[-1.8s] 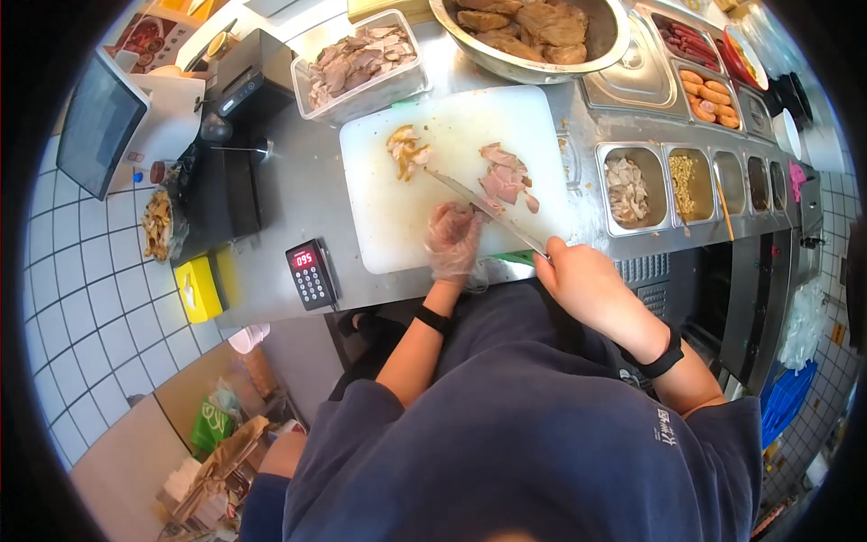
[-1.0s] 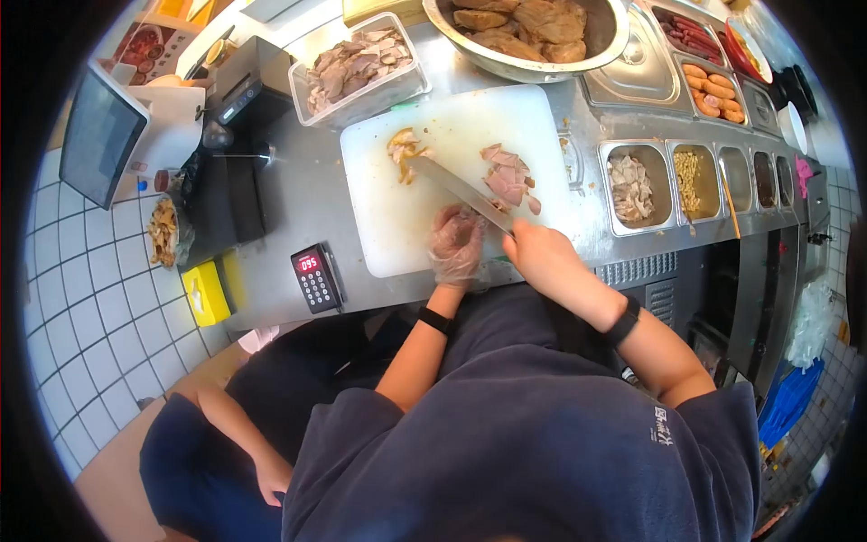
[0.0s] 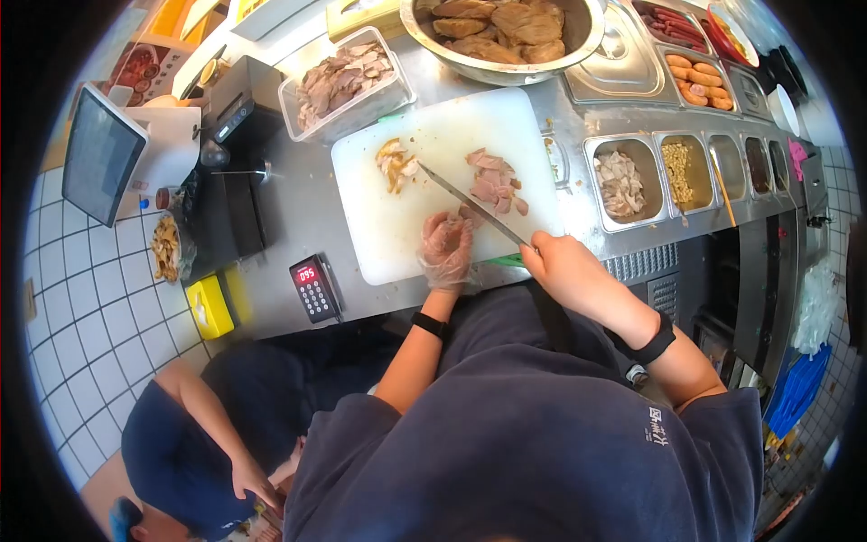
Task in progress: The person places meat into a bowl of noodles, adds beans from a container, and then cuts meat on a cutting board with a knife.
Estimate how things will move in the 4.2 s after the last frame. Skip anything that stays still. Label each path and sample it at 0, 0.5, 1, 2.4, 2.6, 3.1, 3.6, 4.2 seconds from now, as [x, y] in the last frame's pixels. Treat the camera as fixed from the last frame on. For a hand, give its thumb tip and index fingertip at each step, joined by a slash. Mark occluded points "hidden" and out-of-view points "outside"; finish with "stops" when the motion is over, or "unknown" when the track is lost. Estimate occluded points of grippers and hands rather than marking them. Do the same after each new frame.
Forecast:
long kitchen knife: [477, 209] [469, 185] [452, 194] [450, 187] [448, 185] [449, 185] [478, 196] [468, 208]
right hand: [524, 247]/[540, 255] [512, 226]/[524, 233] [488, 231]/[504, 232] [496, 228]/[506, 228] [496, 227]/[507, 228] [496, 225]/[504, 224] [519, 237]/[532, 247] [501, 254]/[516, 261]

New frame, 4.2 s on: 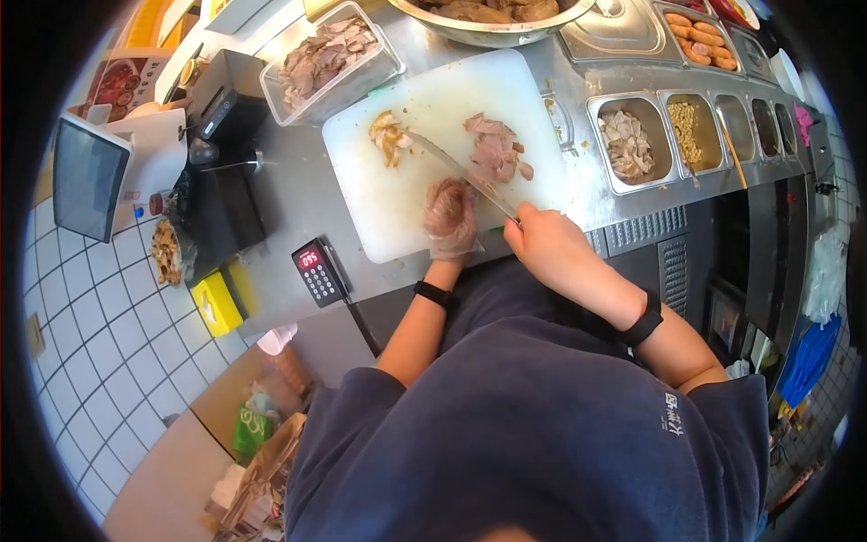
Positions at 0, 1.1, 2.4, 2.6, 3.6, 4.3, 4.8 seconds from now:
long kitchen knife: [469, 176] [466, 173] [479, 172] [479, 186] [459, 184] [443, 171] [451, 172]
right hand: [508, 223]/[525, 229] [507, 210]/[522, 211] [530, 210]/[542, 215] [532, 223]/[547, 230] [509, 217]/[527, 221] [493, 202]/[507, 203] [496, 205]/[511, 207]

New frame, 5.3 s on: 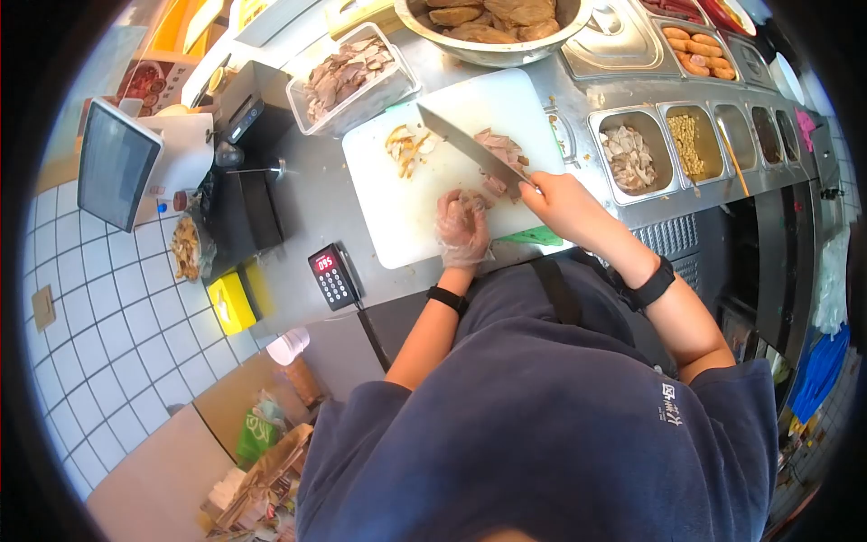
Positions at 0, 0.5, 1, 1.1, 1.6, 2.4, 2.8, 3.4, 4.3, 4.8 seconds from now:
long kitchen knife: [477, 152] [493, 162] [495, 187] [491, 179] [470, 181] [463, 158] [470, 185] [468, 183] [448, 166] [462, 188]
right hand: [522, 185]/[535, 196] [536, 196]/[549, 208] [540, 223]/[555, 233] [538, 218]/[552, 227] [508, 216]/[526, 220] [505, 189]/[520, 196] [515, 215]/[532, 220] [518, 221]/[535, 222] [492, 192]/[509, 195] [511, 219]/[527, 218]

